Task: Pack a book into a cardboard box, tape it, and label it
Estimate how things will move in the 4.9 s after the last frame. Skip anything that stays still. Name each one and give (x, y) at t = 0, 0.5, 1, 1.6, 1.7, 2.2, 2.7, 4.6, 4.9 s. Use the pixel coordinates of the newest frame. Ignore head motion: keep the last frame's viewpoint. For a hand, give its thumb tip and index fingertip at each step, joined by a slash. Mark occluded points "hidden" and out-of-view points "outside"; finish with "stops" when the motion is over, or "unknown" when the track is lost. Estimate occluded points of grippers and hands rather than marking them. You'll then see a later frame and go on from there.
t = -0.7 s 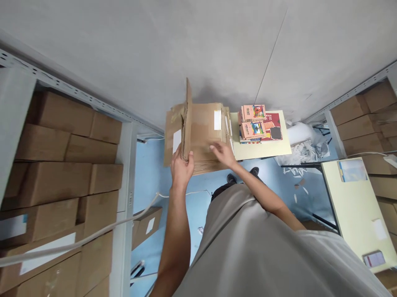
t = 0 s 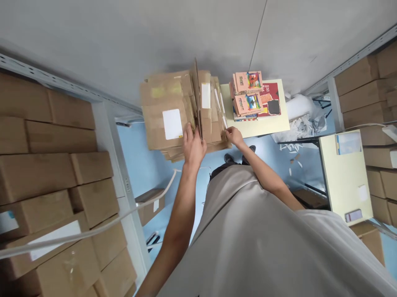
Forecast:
brown cardboard box with white labels: hidden hidden hidden (226, 132) (226, 132) (230, 131) (225, 128) hidden (256, 106)
bundle of flattened cardboard boxes: (174, 111) (176, 112) (175, 110) (178, 110) (178, 111) (174, 110) (170, 108) (164, 105) (173, 118)
left hand: (204, 140)/(199, 125) (220, 144)/(205, 128) (218, 141)/(204, 129) (214, 144)/(202, 128) (213, 145)/(203, 129) (208, 145)/(200, 131) (203, 141)/(195, 125) (197, 140)/(191, 125) (208, 145)/(213, 134)
right hand: (225, 132)/(225, 132) (227, 147)/(227, 148) (222, 148)/(225, 145) (218, 144)/(223, 144) (218, 143)/(223, 144) (233, 143)/(234, 142) (224, 135)/(226, 134) unknown

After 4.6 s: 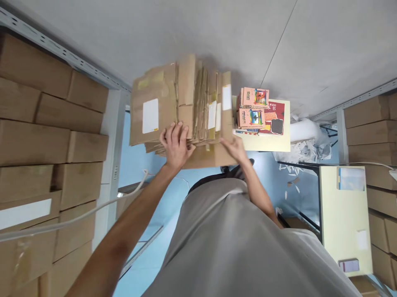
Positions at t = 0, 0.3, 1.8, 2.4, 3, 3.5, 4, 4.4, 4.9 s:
brown cardboard box with white labels: hidden (257, 124) (243, 122) (313, 87) outside (396, 221) (391, 230) outside (394, 227)
bundle of flattened cardboard boxes: (169, 106) (176, 119) hidden (181, 120) (181, 120) hidden hidden hidden hidden
left hand: (192, 145)/(189, 130) (202, 152)/(210, 142) unknown

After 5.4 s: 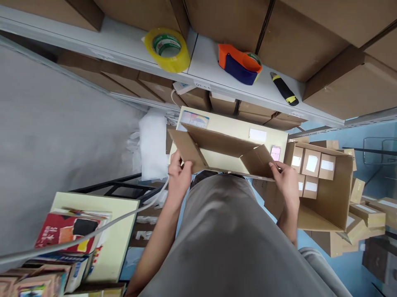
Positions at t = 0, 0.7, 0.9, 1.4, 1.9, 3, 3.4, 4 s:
brown cardboard box with white labels: (222, 153) (236, 150) (237, 150) (238, 149) (233, 151) (233, 154) (230, 163) (231, 158)
right hand: (270, 162)/(269, 170) (258, 157)/(260, 153) (247, 168)/(250, 159) (256, 159)/(272, 149) (260, 154)/(265, 149) (261, 155)/(256, 152) (259, 164)/(254, 160) (260, 158)/(255, 155)

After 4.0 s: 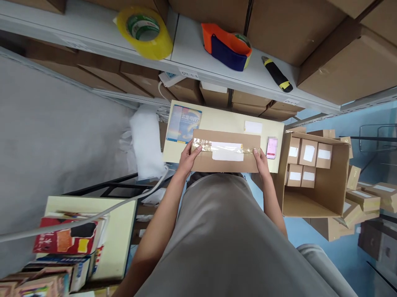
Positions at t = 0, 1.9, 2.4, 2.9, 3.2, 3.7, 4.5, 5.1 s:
brown cardboard box with white labels: (226, 151) (235, 150) (226, 143) (227, 145) (225, 144) (224, 148) (224, 143) (226, 142)
left hand: (202, 145)/(200, 139) (208, 134)/(218, 139) (203, 133)/(206, 135) (191, 122)/(196, 120) (213, 136)/(211, 133) (211, 144)/(206, 142) (210, 134)/(207, 134) (209, 133)/(205, 133)

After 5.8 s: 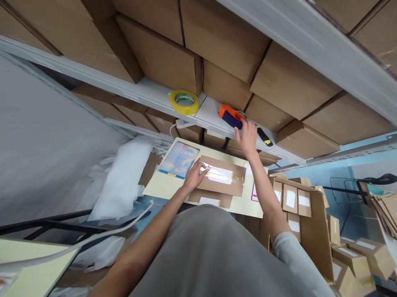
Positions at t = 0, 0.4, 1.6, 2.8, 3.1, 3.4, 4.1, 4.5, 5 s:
orange and blue tape dispenser: (232, 117) (231, 115) (221, 172) (218, 176) (219, 175) (217, 176) (220, 178) (270, 188) (264, 187)
left hand: (207, 169)/(205, 169) (209, 170)/(216, 170) (217, 162)/(214, 163) (199, 169)/(198, 170) (191, 169)/(188, 170) (193, 172)/(191, 174) (203, 173)/(200, 172) stops
right hand: (236, 128)/(239, 120) (228, 118)/(236, 116) (220, 177)/(222, 175) (216, 177)/(225, 180) (216, 177)/(227, 178) (213, 178)/(225, 179) (214, 180)/(226, 181) (264, 190)/(273, 194) (257, 189)/(265, 189)

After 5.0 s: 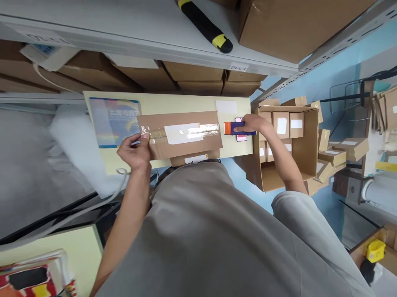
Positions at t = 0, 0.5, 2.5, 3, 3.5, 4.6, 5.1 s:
brown cardboard box with white labels: (181, 136) (173, 136) (164, 125) (154, 121) (147, 129) (168, 126) (167, 128)
orange and blue tape dispenser: (239, 128) (227, 128) (206, 146) (206, 146) hidden hidden hidden
left hand: (148, 136)/(143, 134) (132, 135)/(128, 133) (106, 111)/(130, 118) (76, 145)/(117, 135) (108, 133)/(116, 126) (71, 128)/(66, 122) (111, 136)/(88, 131)
right hand: (232, 133)/(243, 129) (223, 134)/(226, 132) (209, 117)/(209, 121) (221, 134)/(212, 135) (188, 134)/(189, 135) (202, 141)/(208, 140) (189, 157)/(197, 155)

